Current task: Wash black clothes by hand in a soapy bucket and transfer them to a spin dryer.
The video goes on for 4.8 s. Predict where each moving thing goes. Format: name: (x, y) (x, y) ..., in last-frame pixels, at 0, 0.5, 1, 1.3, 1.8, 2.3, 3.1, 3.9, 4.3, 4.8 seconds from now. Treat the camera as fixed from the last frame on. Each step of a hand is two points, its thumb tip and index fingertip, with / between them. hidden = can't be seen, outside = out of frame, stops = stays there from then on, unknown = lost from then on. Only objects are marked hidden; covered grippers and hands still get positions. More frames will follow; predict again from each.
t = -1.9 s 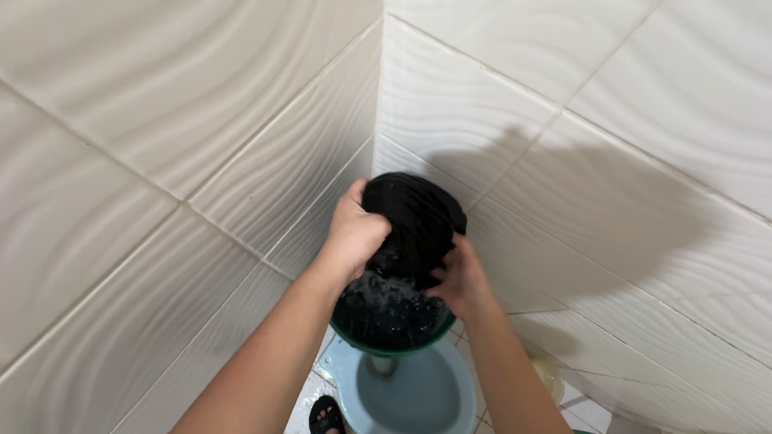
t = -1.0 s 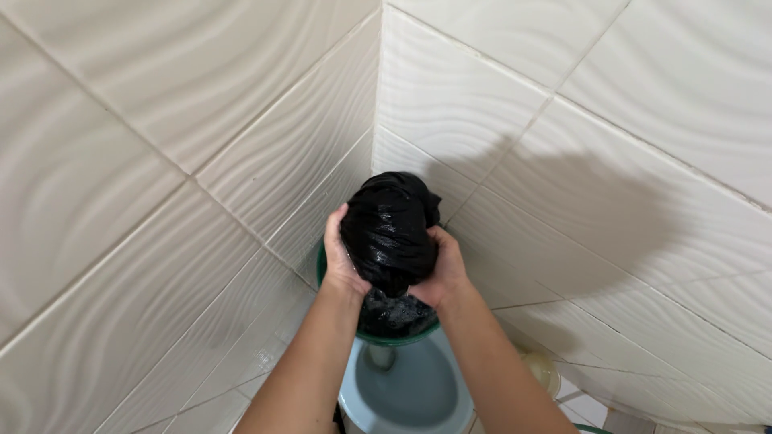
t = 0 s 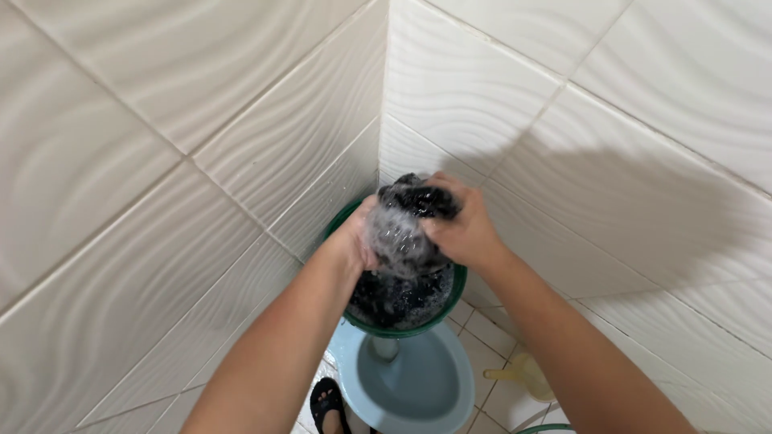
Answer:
large black garment: (408, 227) (398, 262) (135, 387) outside outside outside hidden hidden hidden hidden
small black garment: hidden hidden hidden hidden hidden hidden hidden hidden (411, 240) (381, 249)
left hand: (400, 193)/(419, 203) (426, 208)/(428, 224) (6, 391)/(63, 374) outside unknown
right hand: (425, 219)/(420, 199) (411, 291)/(405, 260) (188, 319)/(170, 336) outside unknown

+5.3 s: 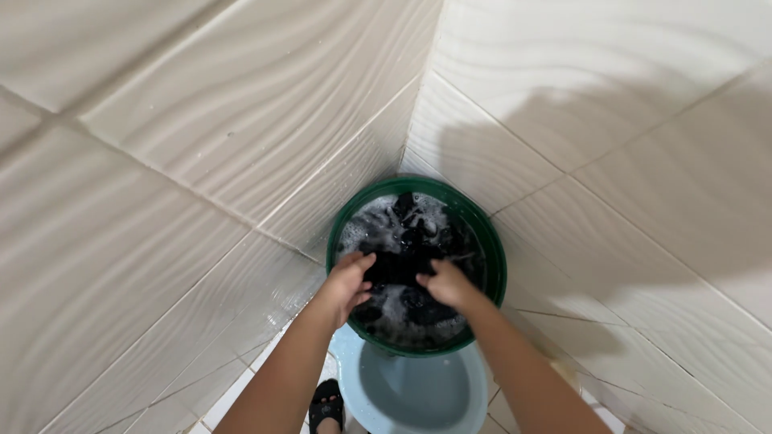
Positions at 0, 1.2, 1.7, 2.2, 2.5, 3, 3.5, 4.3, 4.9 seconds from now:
small black garment: (401, 268) (424, 247) (439, 255) (451, 236) (437, 223) (440, 240) (99, 377) hidden hidden
left hand: (372, 255)/(363, 255) (350, 199)/(420, 220) (436, 220)/(431, 212) (455, 201)/(451, 204) (409, 175)/(426, 189) (423, 191)/(452, 207) outside/(12, 410) unknown
right hand: (417, 276)/(430, 262) (466, 222)/(437, 226) (502, 201)/(424, 216) (477, 202)/(453, 204) (451, 207)/(453, 200) (443, 262)/(434, 247) (145, 430)/(101, 345) unknown

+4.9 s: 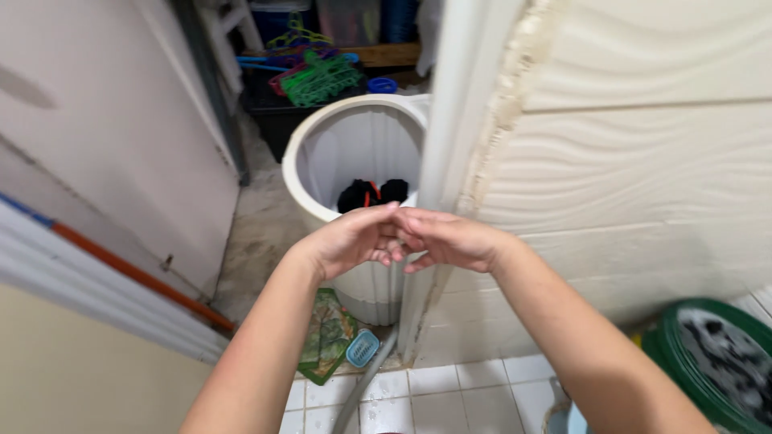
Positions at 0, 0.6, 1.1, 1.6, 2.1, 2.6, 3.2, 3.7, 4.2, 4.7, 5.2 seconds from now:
long black garment: hidden hidden hidden (683, 413) outside outside outside outside outside outside outside
left hand: (393, 205)/(410, 230) (757, 269)/(744, 275) (751, 336)/(723, 343) (693, 354)/(673, 359) outside/(762, 348) outside/(748, 344) outside outside outside outside outside
right hand: (413, 204)/(383, 214) outside/(765, 271) outside (688, 422)/(681, 419) outside outside outside outside outside outside outside

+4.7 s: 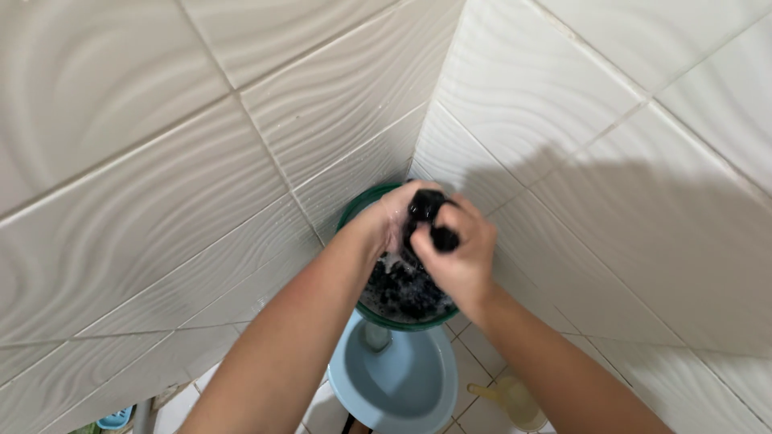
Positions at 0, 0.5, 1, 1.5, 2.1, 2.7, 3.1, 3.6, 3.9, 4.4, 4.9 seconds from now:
long black garment: (428, 223) (407, 248) (132, 355) outside outside outside outside hidden hidden hidden hidden
left hand: (441, 190)/(441, 207) (418, 200)/(405, 213) (4, 407)/(73, 313) unknown
right hand: (422, 224)/(440, 230) (423, 233)/(435, 236) (188, 296)/(176, 284) outside outside outside outside outside unknown

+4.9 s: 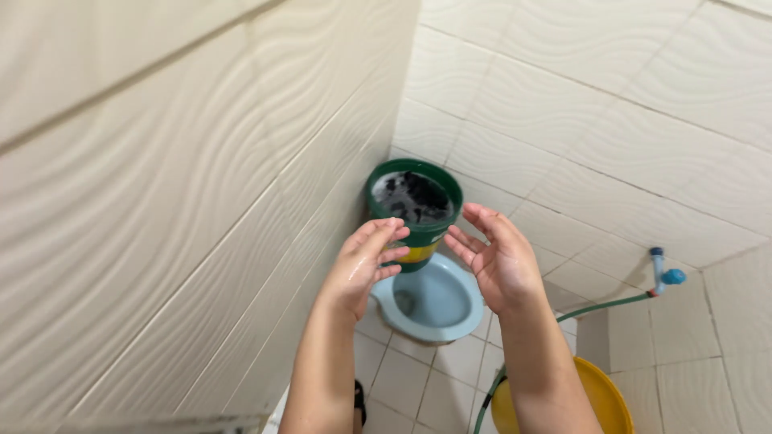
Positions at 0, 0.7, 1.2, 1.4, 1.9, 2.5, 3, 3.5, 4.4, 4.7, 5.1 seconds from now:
black garment with white tag: hidden hidden (422, 195) (422, 195) (422, 195) (417, 228) (445, 172) (420, 190) (419, 173) (432, 174) (425, 173)
left hand: (389, 221)/(400, 224) (468, 168)/(467, 166) (422, 197)/(387, 192) (408, 208)/(390, 217) (404, 186)/(398, 196) (410, 218)/(403, 211) (418, 193)/(405, 183) (409, 164)/(418, 159) (409, 138)/(418, 143) (425, 142)/(426, 142) (412, 136)/(422, 141)
right hand: (487, 213)/(473, 209) (562, 120)/(501, 123) (482, 147)/(470, 154) (460, 166)/(454, 173) (418, 201)/(423, 183) (414, 205)/(413, 210) (460, 121)/(452, 126) (440, 167)/(420, 174) (456, 146)/(432, 162) (451, 136)/(428, 148) (439, 146)/(436, 147)

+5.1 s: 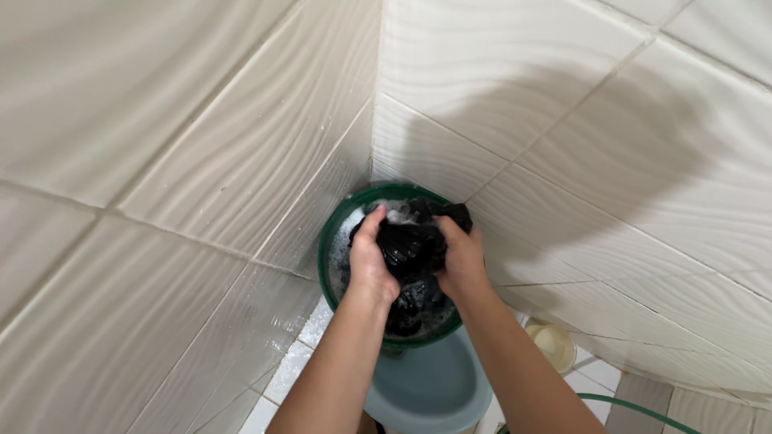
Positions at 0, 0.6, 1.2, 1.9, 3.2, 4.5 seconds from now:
black garment with white tag: (413, 241) (424, 254) (420, 256) outside hidden hidden
left hand: (379, 203)/(403, 204) (413, 216)/(443, 235) (390, 227)/(408, 234) outside unknown
right hand: (438, 217)/(433, 213) (425, 243)/(430, 227) (467, 231)/(436, 238) outside unknown

